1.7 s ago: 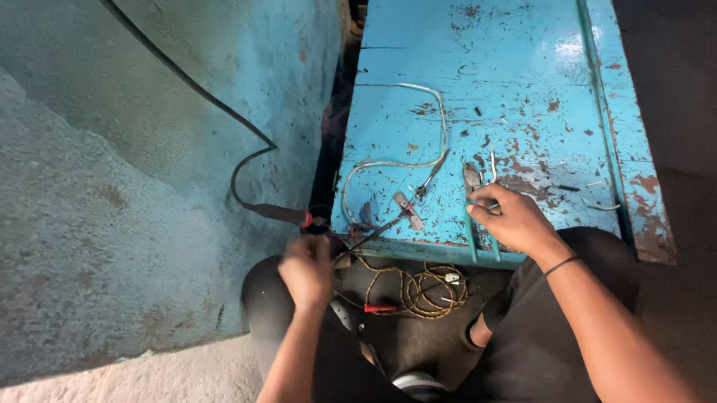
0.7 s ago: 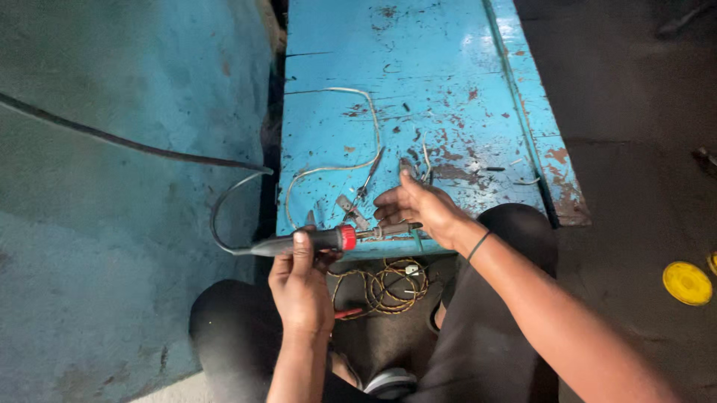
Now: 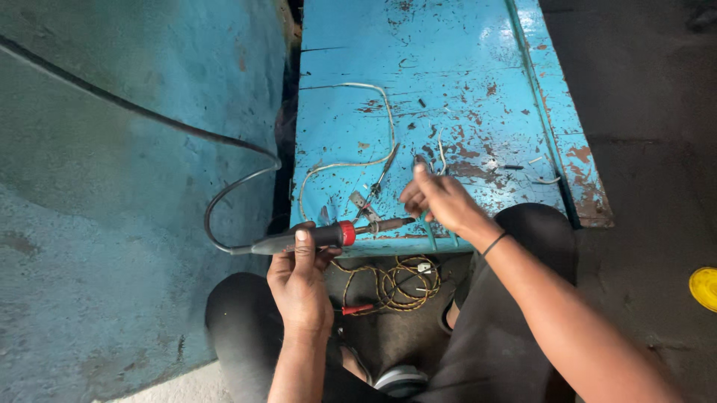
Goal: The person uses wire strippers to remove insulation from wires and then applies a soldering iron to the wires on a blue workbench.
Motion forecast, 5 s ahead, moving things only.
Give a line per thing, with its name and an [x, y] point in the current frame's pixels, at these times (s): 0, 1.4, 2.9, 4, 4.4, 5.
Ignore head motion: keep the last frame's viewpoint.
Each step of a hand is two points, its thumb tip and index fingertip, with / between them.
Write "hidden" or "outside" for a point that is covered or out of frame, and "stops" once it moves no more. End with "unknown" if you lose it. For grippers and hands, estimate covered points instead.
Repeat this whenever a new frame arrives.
soldering iron with red collar: [339, 234] [279, 248] [262, 253] [328, 202] [337, 212] [291, 218]
pointed metal probe on black wire: [382, 177] [382, 177] [382, 177] [386, 188] [380, 188] [396, 188]
left hand: [300, 234]/[312, 230] [234, 260]/[246, 247] [218, 257]/[217, 235] [331, 227]/[322, 210] [324, 227]/[337, 223] [298, 226]/[296, 232]
right hand: [419, 167]/[406, 203] [411, 212]/[406, 211] [408, 220]/[408, 222] [354, 193]/[342, 216] [349, 208]/[342, 221] [385, 234]/[373, 219]

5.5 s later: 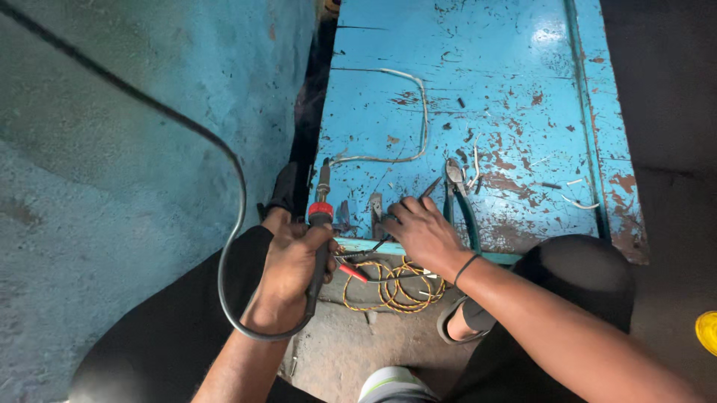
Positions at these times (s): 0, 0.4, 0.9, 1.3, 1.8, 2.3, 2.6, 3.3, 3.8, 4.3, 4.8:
soldering iron with red collar: [320, 218] [309, 221] [298, 222] [318, 209] [361, 213] [372, 222] [362, 224] [369, 224] [371, 235] [374, 243] [373, 241]
flat metal strip: [376, 214] [376, 214] [376, 214] [376, 214] [376, 214] [376, 214] [383, 208] [397, 208] [427, 177] [408, 179] [413, 175]
pointed metal probe on black wire: [425, 195] [421, 212] [495, 206] [570, 199] [551, 169] [534, 180] stops
left hand: [331, 228]/[314, 224] [318, 222]/[323, 231] [305, 228]/[308, 233] [322, 216]/[324, 227] [369, 230]/[353, 221] [377, 243]/[358, 231] [369, 244]/[350, 233] [374, 243]/[359, 232] [376, 255]/[362, 243] [370, 250]/[372, 254] [372, 251]/[372, 265]
right hand: [402, 236]/[388, 226] [406, 251]/[393, 243] [410, 298]/[400, 279] [521, 257]/[510, 248] [541, 202]/[525, 198] [477, 221]/[470, 203] [390, 246]/[387, 226] [414, 214]/[411, 204] [423, 180]/[423, 170] [402, 183]/[402, 178] [405, 176]/[409, 175]

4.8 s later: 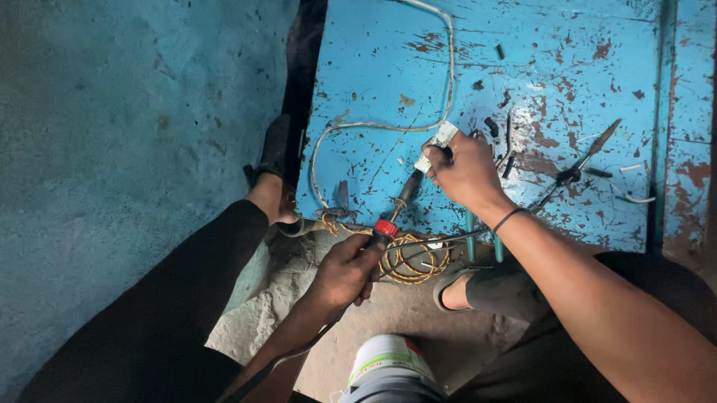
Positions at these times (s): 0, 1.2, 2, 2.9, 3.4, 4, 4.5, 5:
left hand: [380, 245]/[379, 260] [384, 251]/[375, 246] [383, 252]/[370, 243] [379, 228]/[385, 249] [384, 231]/[382, 248] [387, 235]/[383, 252] [386, 236]/[385, 245] [390, 237]/[380, 250]

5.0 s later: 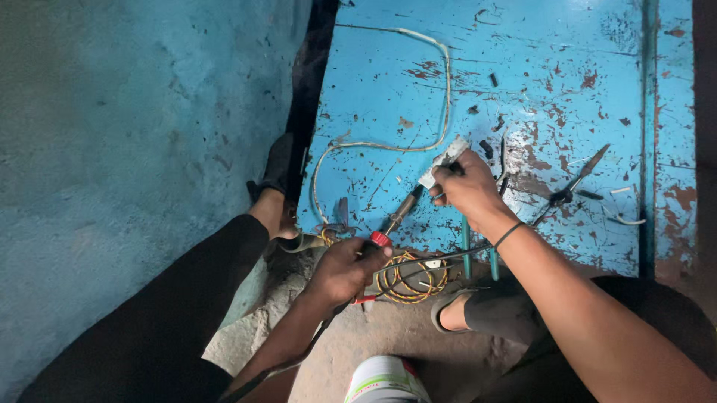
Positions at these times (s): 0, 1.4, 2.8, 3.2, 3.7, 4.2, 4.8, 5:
soldering iron with red collar: [376, 243] [373, 240] [375, 245] [359, 237] [350, 220] [354, 221] [357, 226] [360, 227]
flat metal strip: [444, 161] [429, 166] [423, 161] [424, 160] [425, 162] [426, 160] [436, 156] [436, 158]
left hand: [388, 251]/[378, 264] [382, 241]/[375, 261] [324, 327]/[340, 326] [343, 301]/[357, 316] [357, 202]/[331, 183] [354, 234]/[337, 209] [368, 232]/[334, 216] [373, 231]/[336, 214]
right hand: [436, 170]/[436, 166] [424, 174]/[424, 175] [417, 172]/[423, 165] [417, 170]/[423, 163] [421, 172]/[426, 164] [420, 171]/[424, 163] [425, 167]/[429, 168] [426, 169]/[430, 165]

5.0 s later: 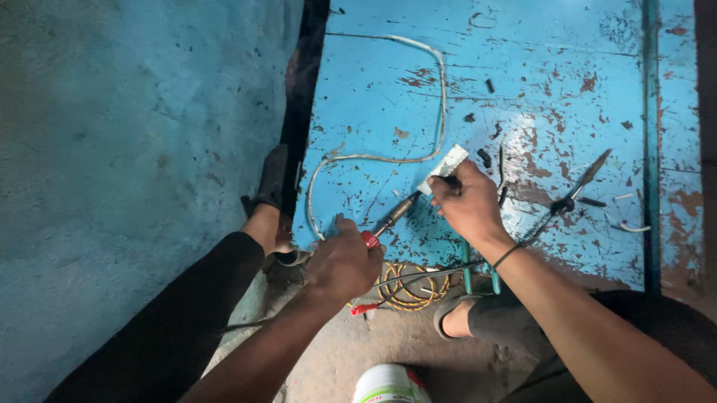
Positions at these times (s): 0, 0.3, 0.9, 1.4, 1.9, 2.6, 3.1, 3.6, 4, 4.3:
left hand: [378, 249]/[340, 230] [381, 243]/[351, 240] [379, 242]/[353, 239] [380, 245]/[352, 237] stops

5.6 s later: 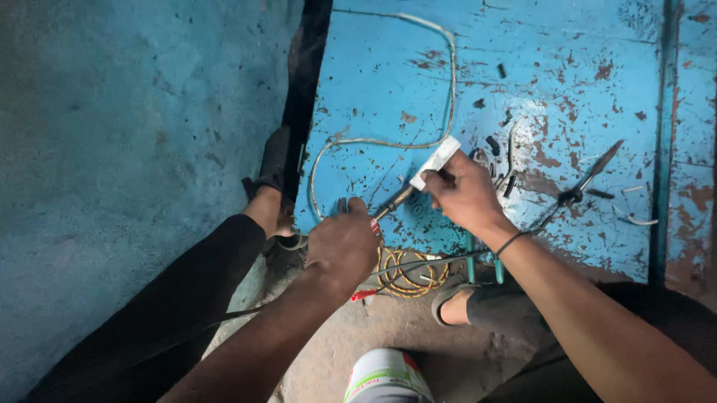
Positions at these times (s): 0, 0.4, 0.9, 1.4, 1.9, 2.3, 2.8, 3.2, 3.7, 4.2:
flat metal strip: [435, 162] [449, 156] [452, 152] [452, 154] [452, 153] [437, 163] [440, 159] [447, 151] [441, 154] [439, 159]
left hand: [377, 239]/[351, 213] [375, 241]/[353, 216] [363, 232]/[353, 213] [356, 228]/[352, 209] [370, 233]/[355, 212] [371, 235]/[354, 211] [378, 239]/[352, 216] [379, 237]/[353, 220] [381, 236]/[357, 227] [381, 233]/[356, 225]

